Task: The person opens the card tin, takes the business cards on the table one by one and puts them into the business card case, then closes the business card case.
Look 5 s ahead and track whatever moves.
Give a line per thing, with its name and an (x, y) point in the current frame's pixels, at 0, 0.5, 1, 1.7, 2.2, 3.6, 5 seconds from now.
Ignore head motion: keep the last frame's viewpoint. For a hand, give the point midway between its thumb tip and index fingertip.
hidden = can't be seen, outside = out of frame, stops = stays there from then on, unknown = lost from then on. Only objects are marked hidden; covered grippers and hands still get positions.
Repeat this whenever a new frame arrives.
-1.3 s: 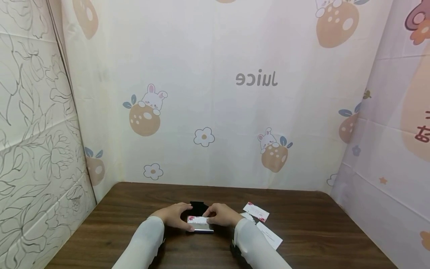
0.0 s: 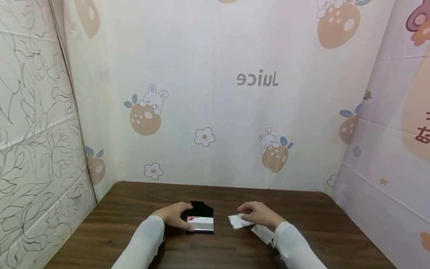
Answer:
white business card with gold stripe: (265, 234) (265, 234) (266, 235) (267, 235) (267, 235) (266, 233) (242, 216)
right hand: (246, 217) (261, 221) (276, 232) (276, 235) (277, 236) (276, 231) (251, 212)

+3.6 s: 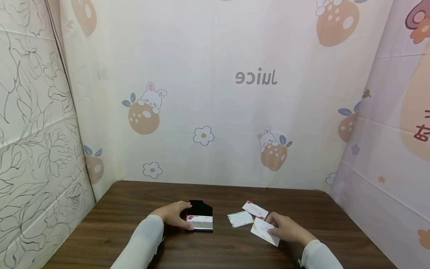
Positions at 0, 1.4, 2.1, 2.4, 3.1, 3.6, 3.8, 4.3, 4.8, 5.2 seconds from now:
white business card with gold stripe: (265, 232) (241, 215) (212, 208) (206, 208) (200, 211) (200, 214) (200, 215) (199, 218) stops
right hand: (275, 230) (250, 211) (220, 204) (213, 203) (207, 207) (207, 210) (207, 212) (208, 220) stops

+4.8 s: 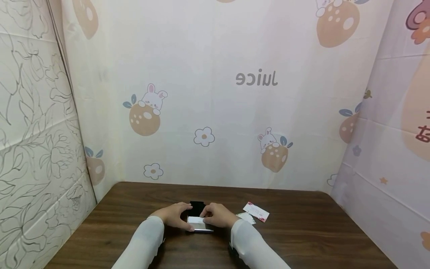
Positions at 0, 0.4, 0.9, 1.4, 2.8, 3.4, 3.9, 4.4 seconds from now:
white business card with red flowers: (256, 212) (256, 212) (256, 212) hidden (255, 210) (255, 210) (255, 209) (250, 206)
right hand: (209, 222) (209, 222) (220, 216) (248, 207) (263, 212) (266, 209) (266, 208) (260, 203)

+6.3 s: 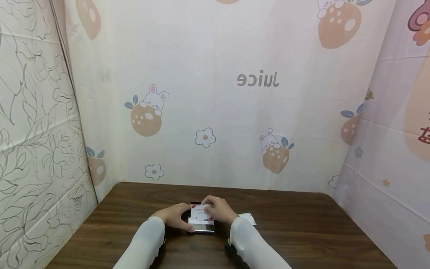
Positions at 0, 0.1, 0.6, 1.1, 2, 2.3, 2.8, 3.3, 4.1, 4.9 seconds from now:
white business card with red flowers: (202, 212) (202, 213) (201, 217) (200, 218) stops
right hand: (210, 209) (209, 210) (208, 214) (207, 216) (206, 223) (207, 223) (209, 222) (214, 217) (236, 214) (246, 219)

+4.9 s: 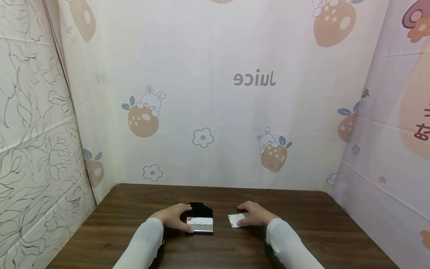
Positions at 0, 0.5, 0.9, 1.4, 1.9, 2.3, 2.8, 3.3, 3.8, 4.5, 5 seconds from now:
white business card with green leafy border: (240, 220) (240, 219) (240, 220) (240, 219) (241, 218) (241, 218) (243, 218) (244, 216) (244, 216) (231, 209) (216, 207)
right hand: (244, 218) (245, 219) (245, 220) (246, 220) (248, 219) (249, 219) (250, 219) (248, 217) (251, 211) (240, 204) (224, 201)

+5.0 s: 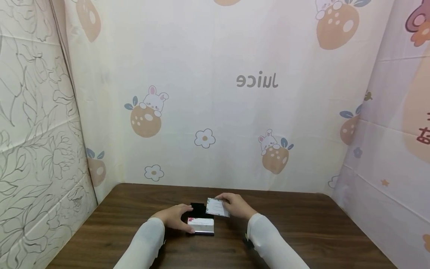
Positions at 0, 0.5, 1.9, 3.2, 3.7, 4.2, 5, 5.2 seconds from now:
white business card with green leafy border: (218, 208) (207, 209) (203, 210) (200, 210) (200, 208) (200, 213) (200, 220) (200, 221)
right hand: (225, 202) (213, 203) (210, 207) (207, 206) (208, 204) (207, 208) (207, 219) (207, 221)

